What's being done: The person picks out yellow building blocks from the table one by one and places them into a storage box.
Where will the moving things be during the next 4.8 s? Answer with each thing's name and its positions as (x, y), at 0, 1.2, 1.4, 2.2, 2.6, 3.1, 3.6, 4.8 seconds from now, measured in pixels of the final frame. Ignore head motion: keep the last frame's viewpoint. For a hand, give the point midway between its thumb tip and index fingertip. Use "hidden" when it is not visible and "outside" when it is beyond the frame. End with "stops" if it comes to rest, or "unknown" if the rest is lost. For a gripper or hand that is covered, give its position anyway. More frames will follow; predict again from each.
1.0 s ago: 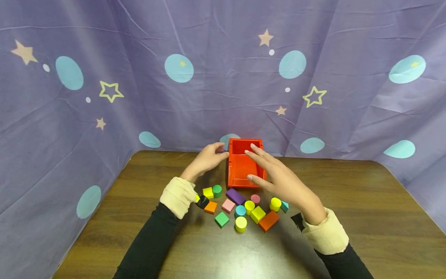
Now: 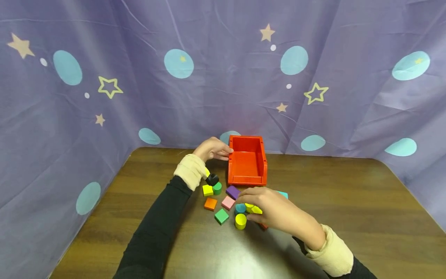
yellow cylinder block: (240, 222) (240, 223) (240, 223) (241, 227) (242, 230) (242, 232) (242, 233) (247, 217)
right hand: (236, 212) (234, 227) (233, 227) (236, 232) (236, 235) (236, 237) (236, 239) (240, 223)

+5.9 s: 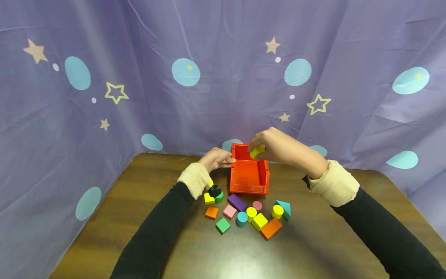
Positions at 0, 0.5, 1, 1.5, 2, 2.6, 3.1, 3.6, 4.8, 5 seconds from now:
yellow cylinder block: (256, 152) (246, 138) (243, 137) (240, 147) (241, 152) (242, 155) (242, 157) (241, 161) (240, 165) (240, 165)
right hand: (248, 157) (239, 143) (239, 139) (235, 146) (236, 151) (237, 153) (236, 156) (235, 160) (233, 163) (233, 163)

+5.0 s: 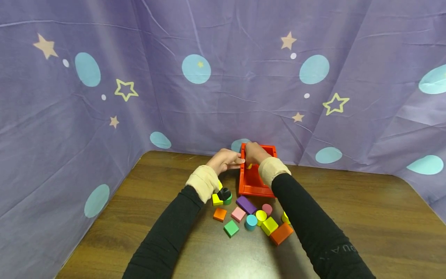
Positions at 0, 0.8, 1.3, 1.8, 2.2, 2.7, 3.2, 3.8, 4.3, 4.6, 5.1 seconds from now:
right hand: (242, 163) (244, 161) (243, 150) (242, 151) (246, 169) (254, 195) (253, 210) (253, 220) (253, 222) (252, 222) (251, 226)

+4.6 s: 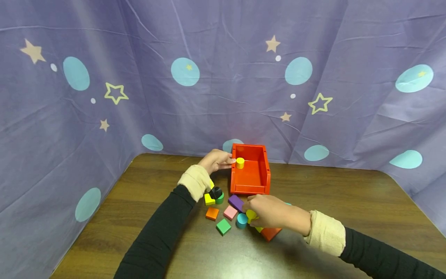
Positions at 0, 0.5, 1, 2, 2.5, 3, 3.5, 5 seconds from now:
yellow cylinder block: (251, 215) (250, 217) (249, 217) (250, 217) (250, 215) (250, 211) (250, 202) (256, 155)
right hand: (243, 220) (242, 223) (242, 223) (242, 223) (243, 219) (243, 215) (243, 206) (249, 159)

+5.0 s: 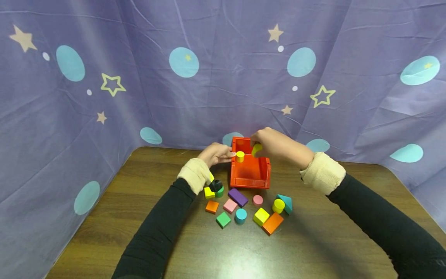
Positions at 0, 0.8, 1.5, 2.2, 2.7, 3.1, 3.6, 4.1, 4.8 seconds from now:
yellow cylinder block: (256, 150) (252, 143) (251, 145) (251, 147) (251, 151) (251, 154) (251, 157) (250, 160) (249, 161)
right hand: (249, 153) (247, 145) (246, 145) (244, 146) (243, 148) (243, 150) (242, 152) (241, 154) (241, 156)

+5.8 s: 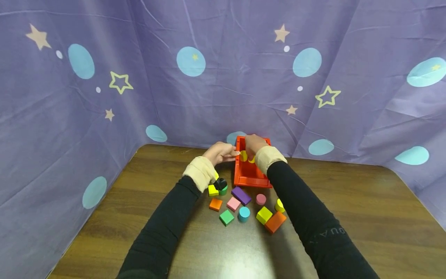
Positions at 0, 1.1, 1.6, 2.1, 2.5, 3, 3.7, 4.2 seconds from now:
right hand: (245, 155) (251, 145) (248, 159) (254, 173) (256, 191) (254, 207) (254, 216) (254, 218)

